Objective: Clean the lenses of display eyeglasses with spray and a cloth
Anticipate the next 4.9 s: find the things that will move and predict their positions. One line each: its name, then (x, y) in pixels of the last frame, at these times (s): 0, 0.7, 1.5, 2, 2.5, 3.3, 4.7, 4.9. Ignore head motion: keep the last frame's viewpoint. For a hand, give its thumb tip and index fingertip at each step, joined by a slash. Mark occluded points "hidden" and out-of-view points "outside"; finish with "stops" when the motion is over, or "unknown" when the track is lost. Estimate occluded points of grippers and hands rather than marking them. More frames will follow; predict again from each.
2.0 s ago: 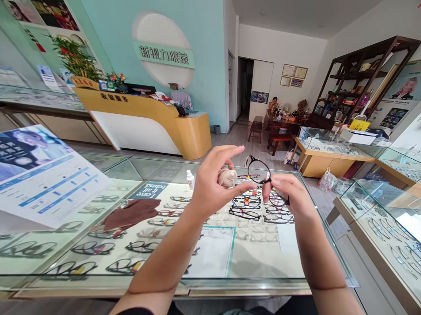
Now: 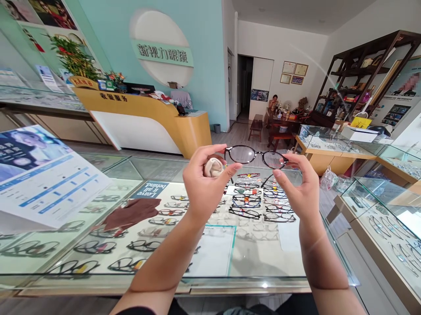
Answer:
cream cleaning cloth: (213, 168) (216, 167) (217, 169) (216, 170) (222, 168) (220, 170) (218, 172) (216, 173)
left hand: (244, 161)/(227, 148) (245, 162)/(230, 146) (244, 163)/(226, 149) (244, 163)/(226, 149) (246, 162)/(231, 149) (244, 162)/(226, 151) (247, 164)/(219, 149) (246, 164)/(215, 151)

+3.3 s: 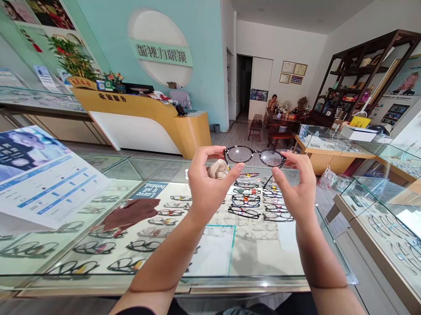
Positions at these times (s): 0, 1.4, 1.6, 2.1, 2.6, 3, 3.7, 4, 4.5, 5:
cream cleaning cloth: (218, 170) (216, 172) (214, 173) (218, 174) (218, 174) (220, 173) (213, 173) (215, 176) (237, 193) (242, 200)
round black eyeglasses with yellow tag: (255, 156) (250, 158) (248, 157) (251, 161) (250, 161) (252, 161) (248, 162) (248, 162) (261, 174) (264, 181)
left hand: (243, 162)/(225, 151) (245, 164)/(217, 149) (244, 164)/(214, 151) (248, 169)/(218, 150) (246, 167)/(218, 148) (247, 167)/(220, 148) (240, 165)/(213, 153) (244, 169)/(213, 154) (252, 165)/(251, 161) (262, 170)/(260, 177)
right hand: (274, 167)/(278, 155) (271, 169)/(276, 154) (278, 165)/(277, 152) (284, 163)/(280, 159) (284, 164)/(280, 162) (285, 165)/(283, 163) (280, 165)/(277, 169) (280, 163)/(277, 166) (263, 181)/(260, 164) (263, 181)/(257, 169)

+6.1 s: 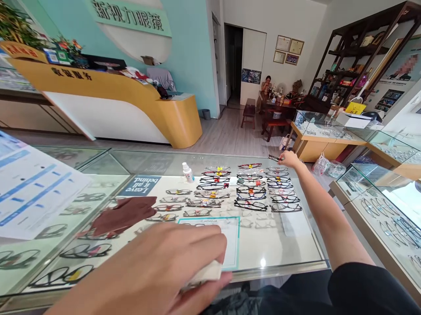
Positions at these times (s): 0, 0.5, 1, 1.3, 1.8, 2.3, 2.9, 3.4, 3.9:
cream cleaning cloth: hidden hidden (204, 265) (218, 240) (246, 194) hidden hidden (246, 183) (246, 197)
black eyeglasses with red tag: (251, 206) (251, 206) (251, 206) (251, 206) (251, 206) (251, 204) (253, 203) (262, 181) (259, 189)
right hand: (277, 161)/(279, 159) (273, 164)/(275, 160) (277, 158)/(280, 159) (310, 163)/(306, 168) (317, 166)/(320, 179) (317, 166)/(318, 179) (314, 166)/(318, 177) (311, 158)/(316, 171) (276, 195)/(277, 187)

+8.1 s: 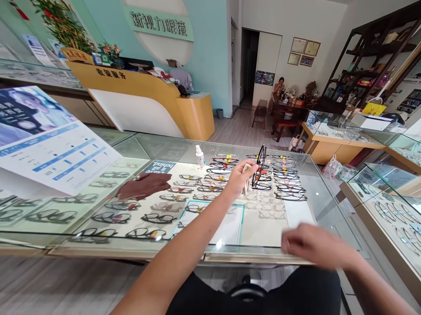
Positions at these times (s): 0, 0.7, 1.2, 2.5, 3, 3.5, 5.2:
black eyeglasses with red tag: (259, 167) (262, 169) (261, 169) (262, 171) (266, 173) (259, 170) (274, 168)
left hand: (261, 166)/(254, 168) (264, 173)/(257, 174) (261, 172)/(257, 173) (262, 174)/(258, 174) (265, 178)/(262, 179) (261, 170)/(255, 172) unknown

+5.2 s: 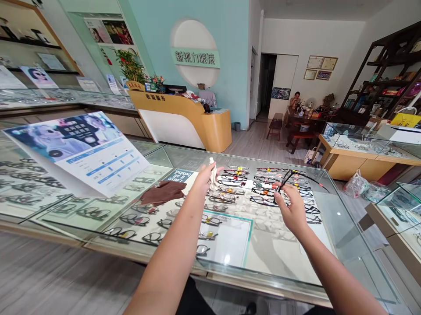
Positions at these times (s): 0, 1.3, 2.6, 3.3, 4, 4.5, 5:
cream cleaning cloth: hidden (248, 196) (253, 192) (203, 170) (202, 171) (240, 183) (260, 199)
small white spray bottle: hidden (252, 176) (263, 190) (208, 165) (209, 174) stops
right hand: (276, 192)/(273, 186) (280, 187)/(272, 187) (278, 189)/(269, 187) (280, 186)/(271, 186) (280, 187)/(271, 185) (283, 187)/(272, 185) (280, 193)/(269, 191)

